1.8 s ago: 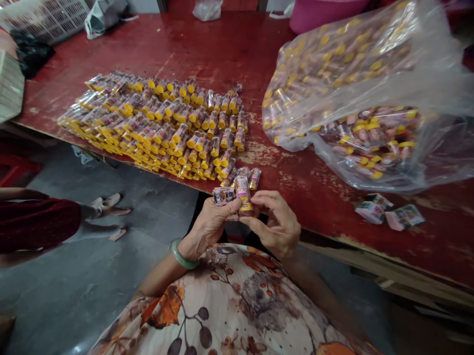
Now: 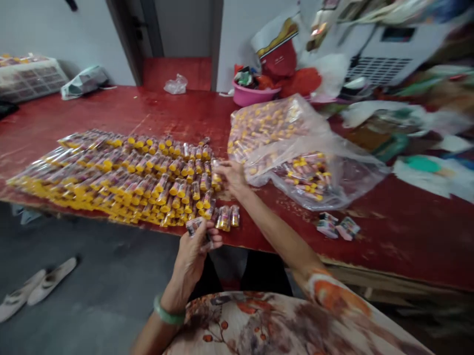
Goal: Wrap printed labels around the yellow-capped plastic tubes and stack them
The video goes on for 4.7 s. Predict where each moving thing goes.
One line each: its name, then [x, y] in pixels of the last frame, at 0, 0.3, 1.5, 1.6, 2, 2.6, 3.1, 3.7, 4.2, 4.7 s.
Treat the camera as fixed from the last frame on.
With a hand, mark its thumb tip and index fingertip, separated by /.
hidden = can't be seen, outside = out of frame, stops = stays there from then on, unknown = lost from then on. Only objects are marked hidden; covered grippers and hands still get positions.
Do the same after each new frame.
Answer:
bunch of printed label sleeves: [196, 227] [209, 232] [209, 228] [210, 228] [213, 228] [209, 233] [211, 234] [212, 234] [223, 241] [224, 243]
yellow-capped plastic tube: hidden hidden [240, 225] [249, 226] [266, 243] [249, 251] [246, 248] [239, 244] stops
left hand: [211, 222]/[214, 226] [222, 229]/[222, 228] [229, 229]/[222, 222] [228, 228]/[221, 221] [232, 226]/[225, 224] [227, 229]/[223, 229] [230, 232]/[226, 230] [233, 238]/[229, 236] [243, 251]/[241, 245] [243, 252]/[242, 251]
right hand: [212, 164]/[217, 168] [231, 163]/[233, 165] [238, 234]/[236, 228] [245, 234]/[241, 225] [264, 246]/[266, 238] [243, 254]/[252, 247] [241, 251]/[248, 244] [238, 257]/[236, 244] [245, 255]/[245, 244] [247, 259]/[248, 246]

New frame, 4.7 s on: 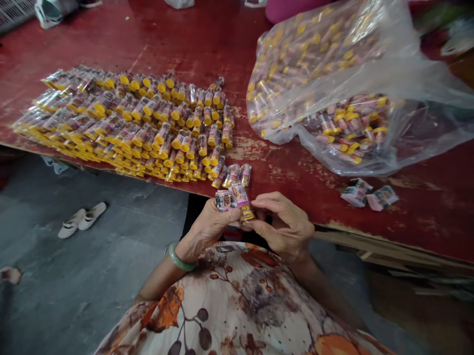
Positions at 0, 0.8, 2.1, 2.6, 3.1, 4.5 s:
bunch of printed label sleeves: [224, 200] [224, 199] hidden hidden [205, 211] [214, 199]
yellow-capped plastic tube: hidden hidden hidden hidden [237, 233] [275, 224]
right hand: [249, 218]/[251, 205] [241, 203]/[245, 189] unknown

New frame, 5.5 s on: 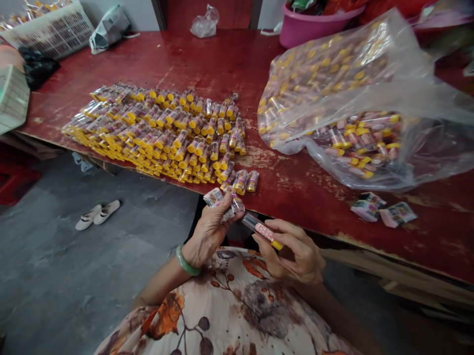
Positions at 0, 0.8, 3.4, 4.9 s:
bunch of printed label sleeves: [219, 200] [221, 203] hidden [231, 182]
yellow-capped plastic tube: [262, 231] [260, 222] [348, 251] [261, 170]
left hand: [231, 193]/[231, 192] [239, 200]/[238, 200] unknown
right hand: [256, 232]/[271, 235] [257, 228]/[269, 227] [335, 276]/[338, 261] [262, 173]/[268, 166]

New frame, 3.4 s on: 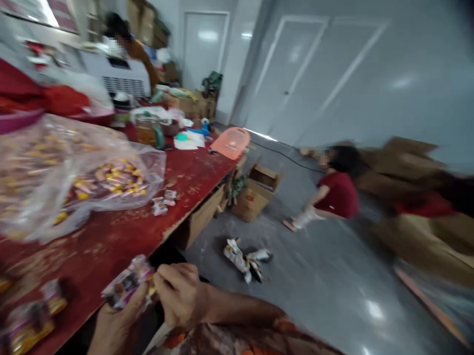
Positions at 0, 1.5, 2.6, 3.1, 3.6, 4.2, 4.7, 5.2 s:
bunch of printed label sleeves: hidden outside outside [37, 321] [115, 263] [145, 237] [176, 224] [173, 228]
yellow-capped plastic tube: [146, 276] [7, 326] hidden hidden hidden hidden hidden hidden
yellow-capped plastic tube: hidden hidden hidden [100, 290] [143, 249] [183, 230] [205, 236] [197, 240]
right hand: [154, 302]/[150, 288] [6, 331]/[22, 305] [121, 200]/[118, 200] [88, 303]/[93, 287] [136, 263]/[141, 248] [171, 237]/[172, 232] [202, 243]/[201, 231] [196, 246]/[197, 237]

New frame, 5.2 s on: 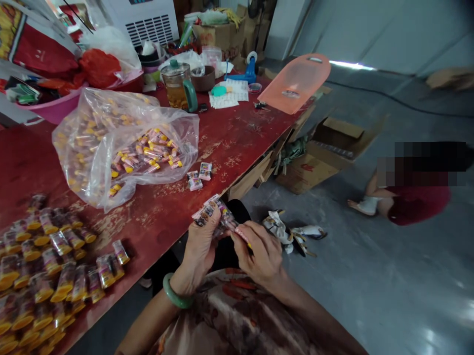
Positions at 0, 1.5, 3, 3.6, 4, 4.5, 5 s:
bunch of printed label sleeves: [207, 212] [193, 246] [158, 241] [138, 253] [147, 244] [150, 239] [117, 271]
yellow-capped plastic tube: [237, 231] [211, 239] [176, 231] [154, 242] [161, 234] [165, 228] [127, 251]
left hand: [221, 210]/[221, 211] [217, 256]/[219, 242] [176, 246]/[188, 237] [155, 252]/[167, 249] [164, 243]/[173, 240] [164, 238]/[177, 236] [124, 264]/[139, 261]
right hand: [235, 236]/[236, 228] [227, 244]/[219, 241] [259, 232]/[256, 228] [174, 253]/[165, 250] [179, 242]/[164, 241] [185, 237]/[172, 235] [133, 254]/[134, 243]

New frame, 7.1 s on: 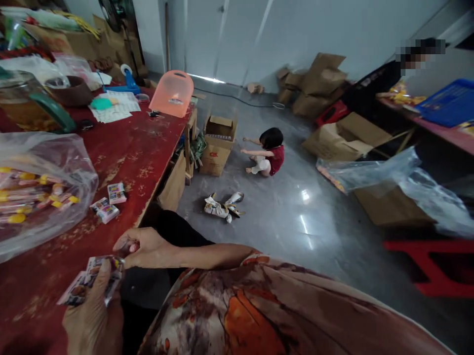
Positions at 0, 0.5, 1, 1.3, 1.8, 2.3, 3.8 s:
bunch of printed label sleeves: hidden hidden hidden [104, 273] [103, 275] [134, 261] [104, 283]
yellow-capped plastic tube: [126, 250] [130, 243] [139, 245] [162, 253] [156, 246] [168, 239] [132, 267]
right hand: [115, 270]/[115, 251] [118, 260]/[121, 244] [134, 258]/[134, 244] [166, 255]/[152, 246] [160, 254]/[154, 245] [159, 255]/[161, 233] [155, 272]/[144, 276]

